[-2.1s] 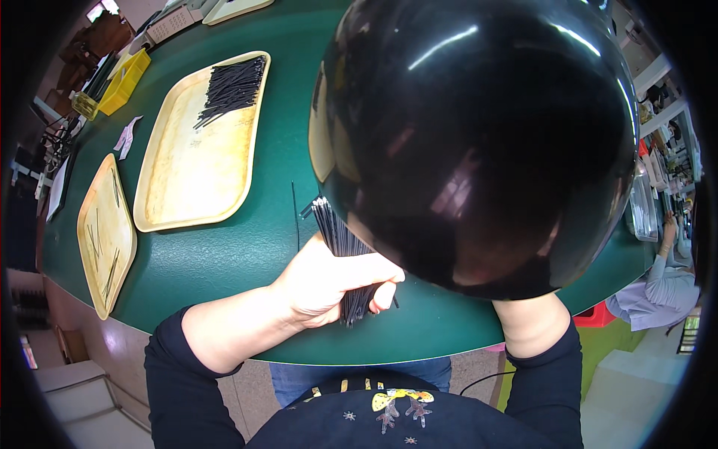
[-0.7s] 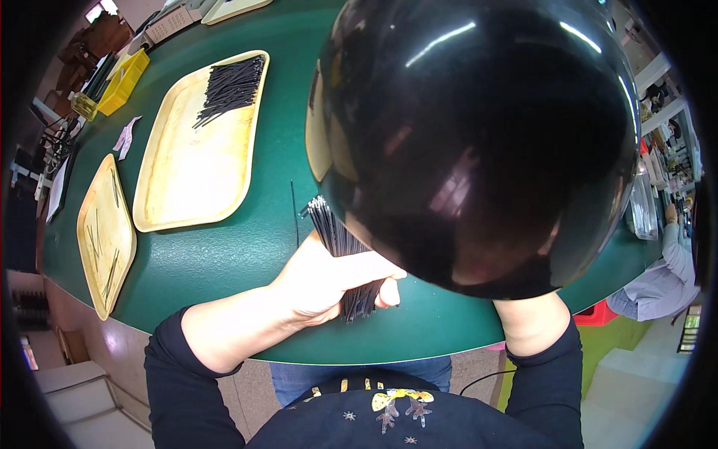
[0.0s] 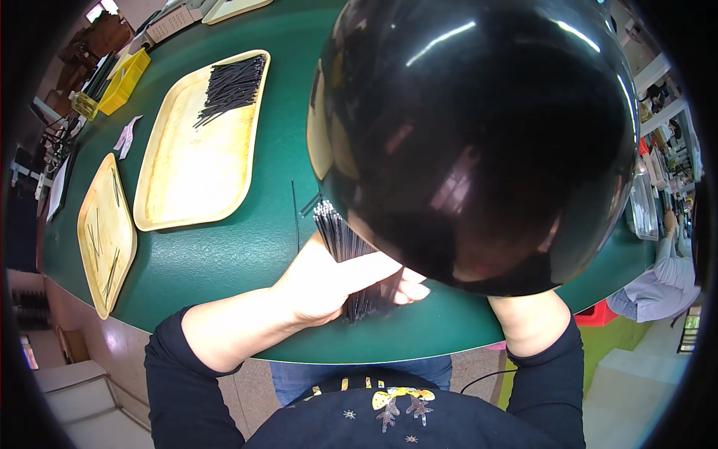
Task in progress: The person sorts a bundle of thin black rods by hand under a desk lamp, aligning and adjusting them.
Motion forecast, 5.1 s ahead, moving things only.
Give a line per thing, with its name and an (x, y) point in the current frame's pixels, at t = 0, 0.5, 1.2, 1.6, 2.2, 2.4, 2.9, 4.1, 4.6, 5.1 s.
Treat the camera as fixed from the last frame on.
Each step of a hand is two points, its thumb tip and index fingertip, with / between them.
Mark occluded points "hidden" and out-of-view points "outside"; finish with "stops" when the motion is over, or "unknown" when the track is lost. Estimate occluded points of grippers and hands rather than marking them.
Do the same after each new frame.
bundle of thin black rods: (350, 256) (347, 252) (336, 245) (335, 241) (338, 243) (335, 241) (334, 238) (341, 246) stops
left hand: (396, 259)/(407, 270) (387, 261)/(390, 266) (373, 250)/(374, 261) (365, 244)/(363, 252) (381, 252)/(380, 258) (377, 245)/(373, 258) (370, 231)/(362, 248) (388, 253)/(389, 259) (397, 251)/(392, 262) (393, 253)/(384, 270)

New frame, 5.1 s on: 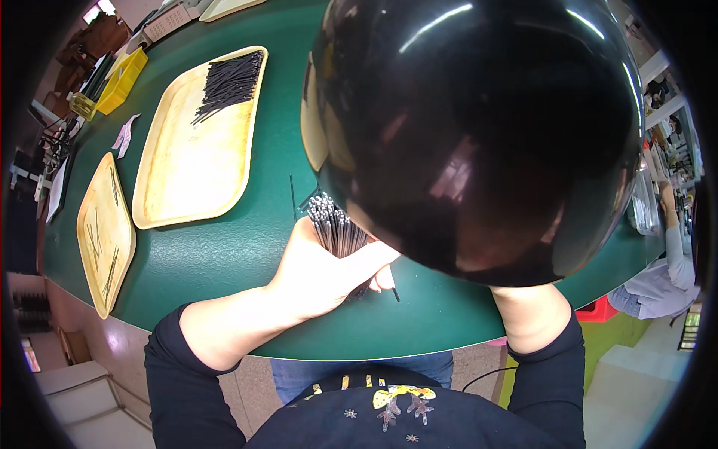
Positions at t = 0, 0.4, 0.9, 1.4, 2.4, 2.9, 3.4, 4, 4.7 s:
left hand: (394, 247)/(384, 265) (392, 246)/(384, 260) (380, 245)/(388, 255) (382, 258)/(390, 250) (385, 250)/(389, 257) (388, 259)/(391, 264) (389, 253)/(394, 260) (391, 251)/(391, 262) (395, 246)/(391, 254)
right hand: (424, 259)/(438, 179) (448, 211)/(409, 98) (451, 191)/(407, 112) (503, 97)/(429, 35) (465, 200)/(426, 124) (456, 205)/(424, 121) unknown

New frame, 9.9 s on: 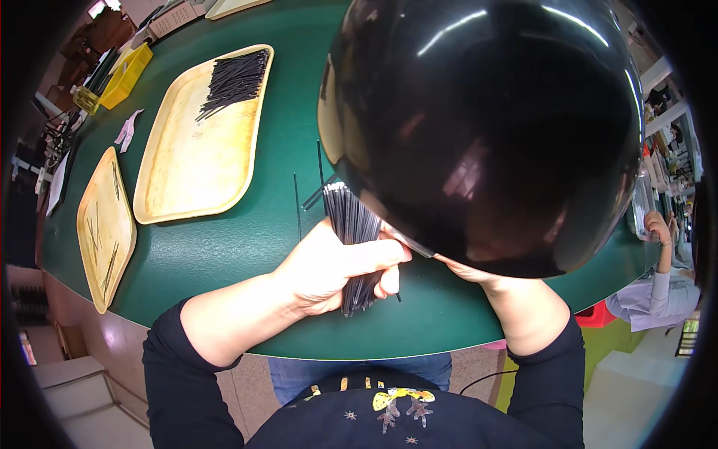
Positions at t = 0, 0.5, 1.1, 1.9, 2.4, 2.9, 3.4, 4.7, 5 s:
bundle of thin black rods: (356, 241) (352, 239) (365, 275) (357, 242) (351, 238) stops
left hand: (394, 246)/(398, 251) (394, 238)/(399, 248) (396, 283)/(395, 268) (433, 257)/(434, 265) (405, 248)/(399, 260) (396, 248)/(392, 254) stops
right hand: (515, 166)/(431, 84) (481, 188)/(412, 104) (406, 236)/(392, 200) (436, 219)/(430, 190) (423, 236)/(406, 179) (435, 215)/(422, 160) (439, 230)/(430, 178) (416, 248)/(408, 219) (424, 238)/(423, 205)

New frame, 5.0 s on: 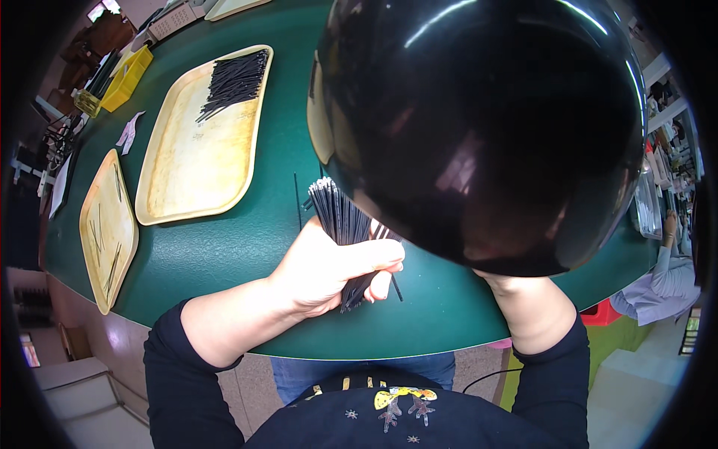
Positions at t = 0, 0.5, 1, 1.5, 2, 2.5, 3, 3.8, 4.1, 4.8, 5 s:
bundle of thin black rods: (348, 237) (337, 227) (332, 226) (341, 230) (348, 235) (351, 238) (348, 235) (347, 235) (349, 235) (355, 229) (355, 231)
left hand: (399, 247)/(394, 256) (393, 235)/(387, 237) (392, 233)/(383, 236) (393, 232)/(384, 239) (392, 238)/(389, 245) (400, 247)/(395, 255) (398, 239)/(393, 247) (397, 240)/(391, 251) (394, 240)/(390, 244) (392, 233)/(387, 238) (399, 246)/(395, 251)
right hand: (426, 236)/(424, 202) (434, 230)/(442, 190) unknown

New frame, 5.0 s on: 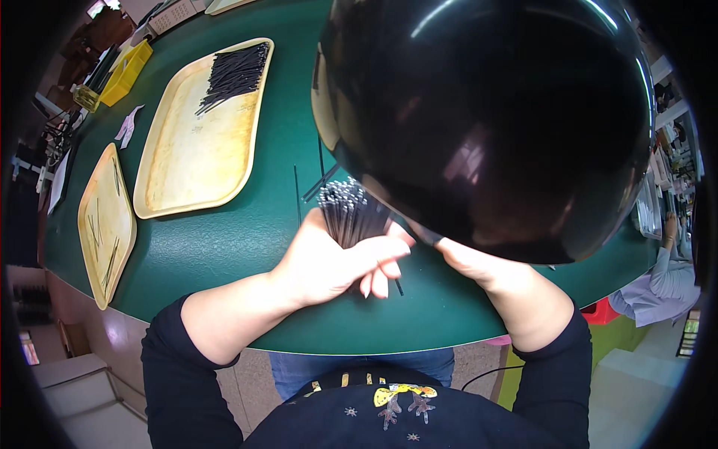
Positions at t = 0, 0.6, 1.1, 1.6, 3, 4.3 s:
right hand: (404, 230)/(395, 220) (425, 222)/(431, 189) (430, 224)/(435, 193) (437, 225)/(449, 190) (432, 233)/(438, 198) (450, 217)/(419, 186)

